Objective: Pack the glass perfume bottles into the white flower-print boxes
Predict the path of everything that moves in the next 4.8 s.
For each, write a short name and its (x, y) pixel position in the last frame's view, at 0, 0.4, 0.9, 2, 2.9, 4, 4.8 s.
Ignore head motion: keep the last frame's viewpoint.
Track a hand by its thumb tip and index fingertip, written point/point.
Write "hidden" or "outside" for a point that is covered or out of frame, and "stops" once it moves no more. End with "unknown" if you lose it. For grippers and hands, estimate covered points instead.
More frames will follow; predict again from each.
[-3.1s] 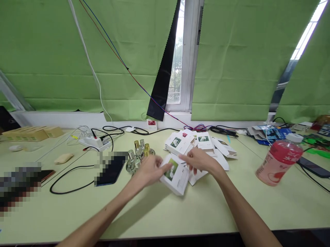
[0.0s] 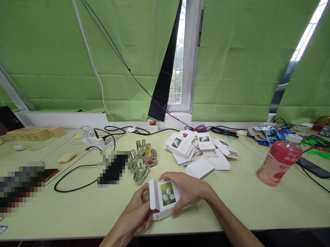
white flower-print box: (167, 197) (166, 198) (164, 199) (163, 195) (188, 187) (178, 160) (178, 160)
white cardboard box liner: hidden hidden hidden hidden (141, 200) (158, 186) (188, 142)
clear perfume bottle with silver cap: hidden hidden hidden hidden hidden (167, 198) (160, 179)
left hand: (160, 202)/(158, 184) (162, 201)/(162, 187) (158, 204)/(157, 191) (155, 206)/(159, 203) (133, 202)/(136, 192) (156, 189)/(159, 184) (159, 168)/(160, 171)
right hand: (174, 219)/(159, 183) (174, 218)/(158, 181) (173, 221)/(158, 184) (171, 217)/(160, 180) (182, 203)/(175, 166) (163, 208)/(153, 168) (182, 139)/(195, 132)

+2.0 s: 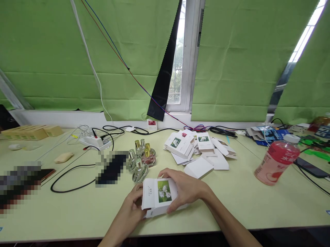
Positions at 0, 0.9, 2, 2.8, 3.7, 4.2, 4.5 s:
white flower-print box: (162, 195) (187, 187) (177, 160) stops
white cardboard box liner: hidden (140, 200) (157, 186) (187, 142) (198, 136) (194, 133) (195, 134)
clear perfume bottle with silver cap: hidden hidden (166, 198) (159, 179) (154, 171) stops
left hand: (154, 207)/(158, 203) (131, 203)/(134, 192) (155, 189)/(157, 184) (158, 168)/(159, 171) (173, 146)/(166, 140) (174, 140)/(172, 138) (180, 136)/(174, 138)
right hand: (170, 218)/(159, 180) (181, 203)/(174, 166) (162, 208)/(152, 168) (181, 139)/(195, 132) (200, 131)/(204, 127) (182, 137)/(184, 128) (174, 150)/(174, 132)

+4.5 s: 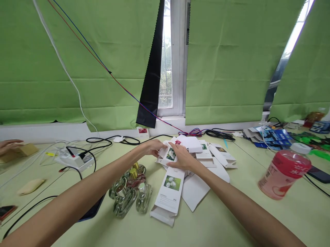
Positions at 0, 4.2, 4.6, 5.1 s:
white box with dark green flower print: (169, 155) hidden (139, 151) (138, 152)
white box with yellow flower print: (223, 155) (192, 145) (191, 145) (193, 147)
right hand: (167, 165)/(167, 143) (190, 151)/(189, 148) (196, 148)/(198, 146) (192, 153)/(198, 148)

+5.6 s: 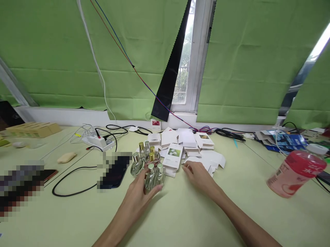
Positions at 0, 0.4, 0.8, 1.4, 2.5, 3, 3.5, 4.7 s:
clear perfume bottle with silver cap: (160, 176) (164, 174) (162, 176) (184, 177) (183, 177) (182, 177) (182, 177) hidden
clear perfume bottle with silver cap: (151, 178) (156, 176) (156, 177) (177, 177) stops
clear perfume bottle with silver cap: (137, 165) (135, 165) (137, 164) (148, 169) (153, 170) stops
pink perfume bottle with gold cap: (153, 160) (153, 160) (153, 160) (157, 165) stops
left hand: (159, 183)/(150, 170) (142, 166)/(134, 158) (148, 170)/(141, 164) (158, 173)/(150, 169) (186, 177)/(178, 164) (185, 175)/(176, 167) (185, 175)/(176, 168) (182, 175)/(175, 163)
right hand: (184, 166)/(184, 172) (153, 186)/(158, 155) (152, 188)/(155, 163) (176, 183)/(177, 168) (182, 168)/(177, 170) (181, 160)/(180, 164) (184, 154)/(180, 154) (171, 166)/(171, 171)

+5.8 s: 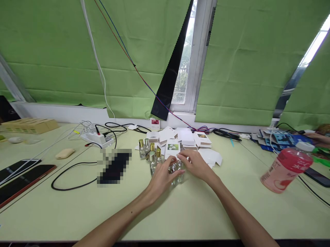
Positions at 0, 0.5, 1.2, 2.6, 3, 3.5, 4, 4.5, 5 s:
pink perfume bottle with gold cap: (159, 158) (159, 158) (159, 158) (159, 165) stops
left hand: (183, 170)/(180, 161) (173, 164)/(176, 154) (153, 154)/(149, 150) (162, 162)/(153, 155) (163, 162)/(153, 155) (161, 162)/(153, 154) (162, 163)/(153, 156) (163, 163)/(152, 157) (159, 164)/(152, 157)
right hand: (179, 155)/(178, 161) (180, 155)/(179, 161) (160, 147)/(158, 150) (159, 156)/(159, 160) (157, 139)/(159, 145) (151, 157)/(147, 158) (148, 162)/(151, 158) (161, 147)/(157, 145) (152, 158)/(152, 163)

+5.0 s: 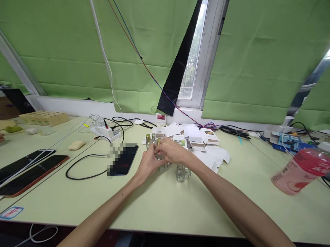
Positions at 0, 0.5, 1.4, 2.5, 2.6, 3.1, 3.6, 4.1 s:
clear perfume bottle with gold cap: hidden (160, 147) (156, 151) (156, 152) (155, 154) stops
left hand: (167, 159)/(159, 152) (171, 160)/(161, 152) (161, 149)/(159, 148) (162, 151)/(160, 149) (161, 149)/(160, 150) (156, 143)/(149, 134) (158, 146)/(154, 139) (157, 146)/(152, 140)
right hand: (160, 153)/(160, 158) (163, 130)/(164, 134) (156, 145)/(154, 145) (159, 136)/(163, 139) (163, 141)/(169, 144) (153, 139)/(150, 137) (156, 141)/(156, 142) (165, 137)/(165, 136)

